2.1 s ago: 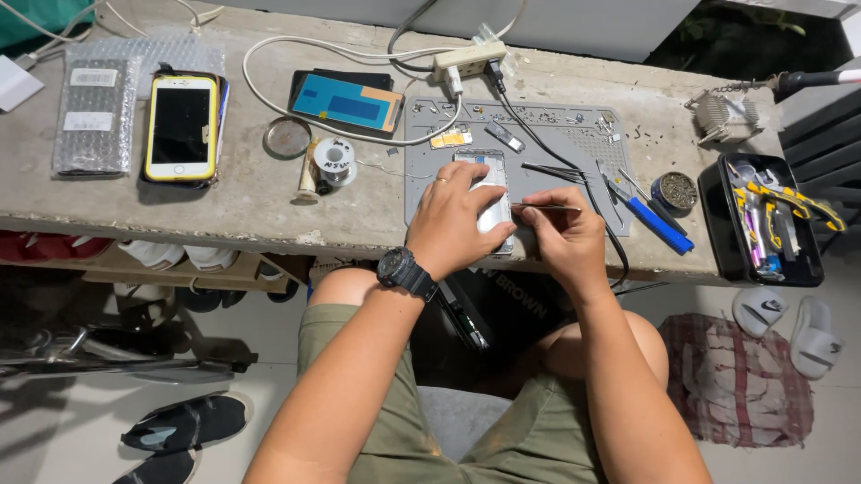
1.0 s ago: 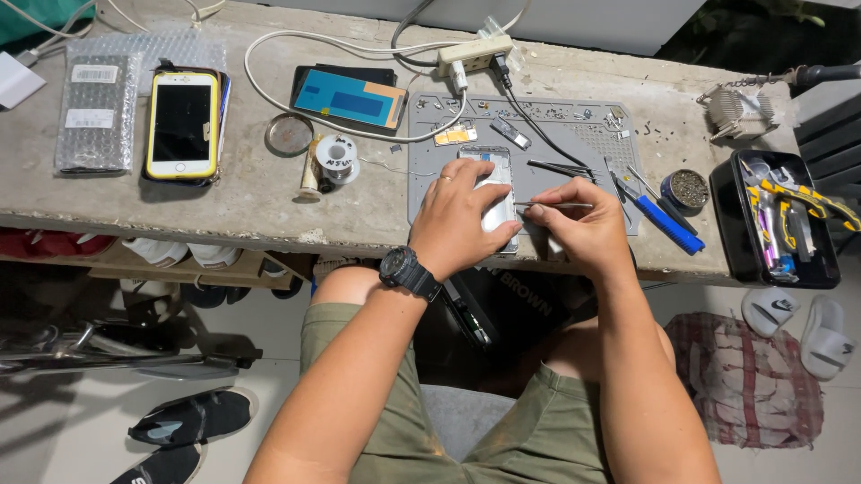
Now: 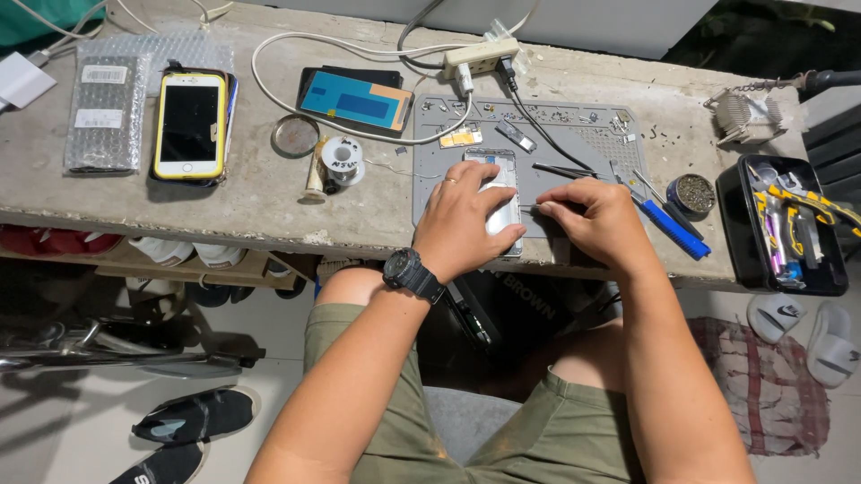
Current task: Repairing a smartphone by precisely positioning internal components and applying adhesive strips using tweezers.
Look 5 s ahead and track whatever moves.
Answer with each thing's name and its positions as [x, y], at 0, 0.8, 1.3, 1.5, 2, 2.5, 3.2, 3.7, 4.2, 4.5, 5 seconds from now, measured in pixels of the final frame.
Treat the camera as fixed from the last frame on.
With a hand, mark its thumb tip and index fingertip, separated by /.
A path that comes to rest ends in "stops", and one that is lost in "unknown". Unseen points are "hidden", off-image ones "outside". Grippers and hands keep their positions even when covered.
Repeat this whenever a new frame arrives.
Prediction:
thin metal blade tool: [552, 206] [552, 208] [555, 206] [556, 206] [563, 195] [550, 209] [540, 208] [520, 206] [565, 200] [577, 203] [568, 201]
left hand: [517, 231]/[510, 196] [517, 231]/[510, 196] [516, 231]/[512, 195] [517, 230]/[511, 195] [517, 231]/[511, 196] [509, 210]/[512, 204] [502, 205]/[509, 194] [481, 198]/[482, 197] [457, 185]/[454, 194] [461, 181]/[449, 200] [522, 237]/[515, 192]
right hand: [546, 207]/[540, 199] [546, 211]/[542, 202] [544, 202]/[540, 198] [540, 213]/[539, 202] [552, 199]/[546, 189] [536, 208]/[529, 204] [536, 209]/[527, 202] [518, 205]/[507, 200] [548, 197]/[554, 191] [555, 200]/[563, 192] [539, 204]/[541, 194]

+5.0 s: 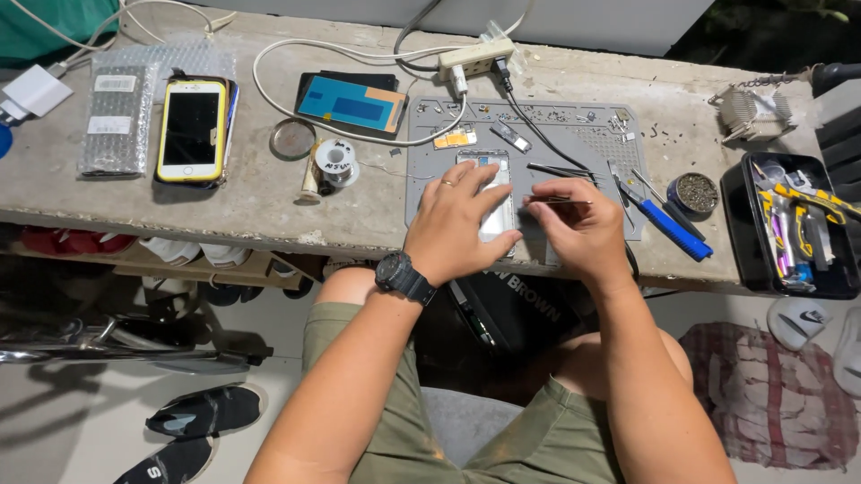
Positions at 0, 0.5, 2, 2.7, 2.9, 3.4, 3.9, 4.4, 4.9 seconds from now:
thin metal blade tool: [560, 202] [545, 215] [545, 221] [547, 224] [543, 225] [546, 224] [557, 212] [544, 222] [548, 215]
right hand: [530, 205]/[532, 194] [528, 213]/[527, 207] [530, 217]/[526, 214] [527, 215]/[524, 216] [526, 213]/[523, 217] [525, 213]/[524, 217] [527, 206]/[535, 205] [523, 213]/[524, 216] [529, 215]/[525, 210]

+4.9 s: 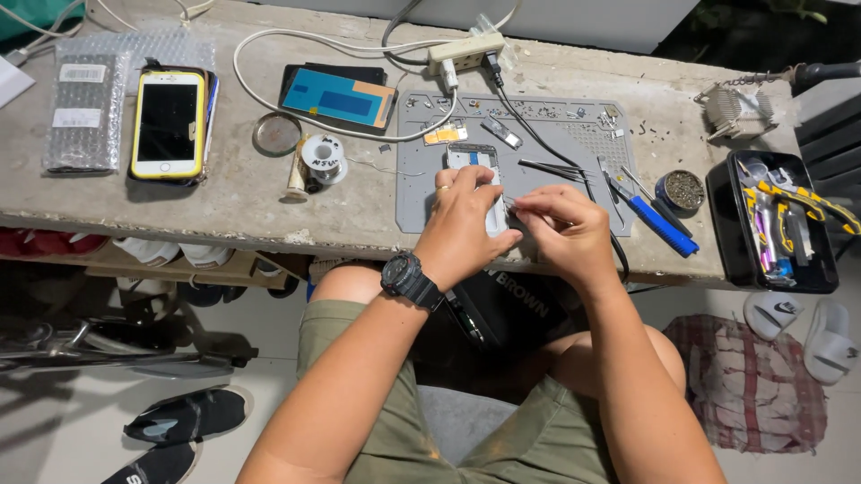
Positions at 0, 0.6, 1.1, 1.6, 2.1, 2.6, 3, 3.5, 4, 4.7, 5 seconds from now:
right hand: [521, 212]/[518, 207] [540, 202]/[530, 207] [531, 197]/[524, 200] [529, 198]/[525, 198] [534, 200]/[526, 196] [531, 201]/[528, 197] [529, 200]/[526, 196] stops

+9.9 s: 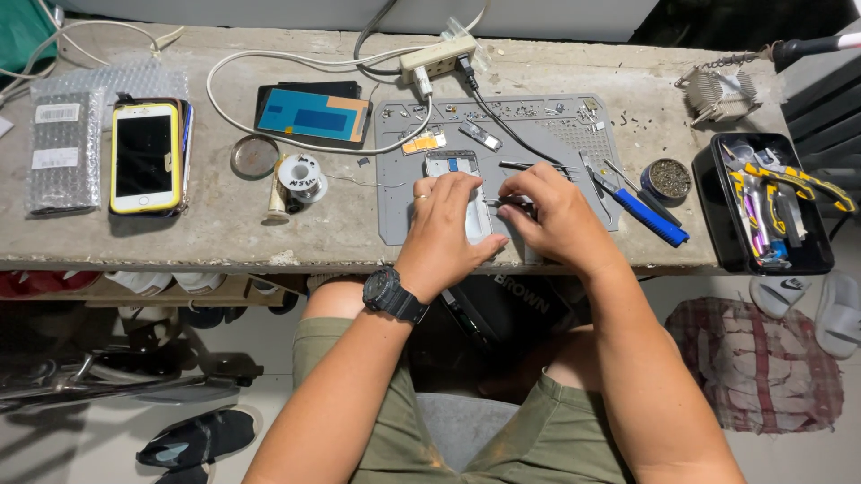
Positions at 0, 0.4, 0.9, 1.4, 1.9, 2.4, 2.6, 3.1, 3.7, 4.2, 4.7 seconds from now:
thin metal blade tool: [515, 202] [516, 197] [516, 197] [514, 197] [515, 197] [513, 198] [517, 194] [516, 211] [495, 224] [501, 213] [498, 215]
left hand: [499, 243]/[479, 184] [499, 243]/[479, 184] [499, 243]/[479, 184] [499, 243]/[479, 184] [498, 243]/[479, 184] [499, 242]/[480, 184] [499, 244]/[487, 189] [482, 212]/[490, 207] [460, 224]/[463, 225] [408, 201]/[410, 203] [474, 213]/[480, 209]
right hand: [504, 210]/[502, 195] [507, 204]/[500, 192] [505, 202]/[499, 191] [505, 206]/[499, 191] [504, 205]/[499, 190] [509, 197]/[503, 193] [511, 197]/[505, 190] [502, 216]/[490, 208] [478, 228]/[478, 231] [490, 214]/[493, 221] [486, 212]/[485, 219]

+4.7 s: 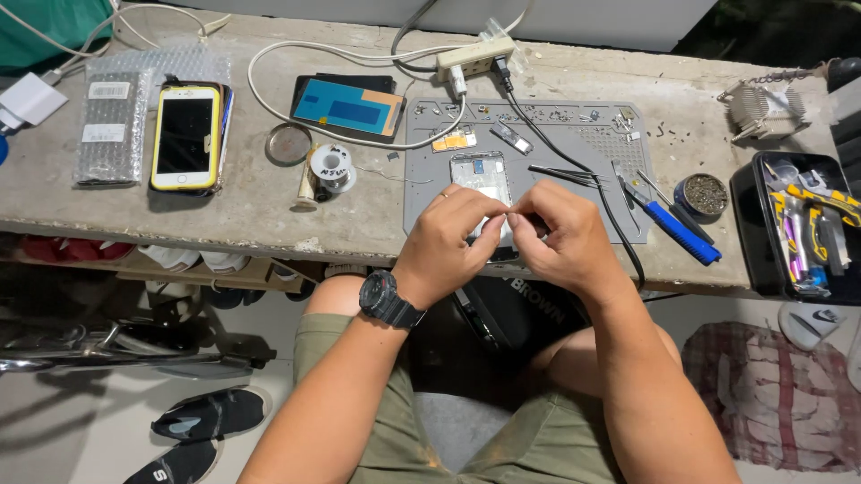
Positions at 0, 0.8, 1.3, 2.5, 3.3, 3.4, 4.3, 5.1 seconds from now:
thin metal blade tool: [527, 219] [520, 218] [516, 221] [587, 195] [623, 175] [629, 174] [653, 176] [648, 135]
blue utility knife: [678, 230] [678, 230] [678, 230] [678, 230] [662, 212] [696, 197] [729, 187] [718, 203]
left hand: [504, 215]/[510, 212] [492, 211]/[501, 209] [495, 218]/[502, 215] [583, 190]/[586, 180] [628, 184]/[638, 177] [631, 181]/[642, 175] [653, 183]/[669, 179] [694, 152]/[677, 127]
right hand: [516, 215]/[514, 223] [509, 217]/[501, 218] [515, 227]/[499, 227] [587, 201]/[593, 193] [660, 218]/[666, 201] [693, 198]/[696, 180] [735, 190]/[728, 170] [710, 198]/[719, 176]

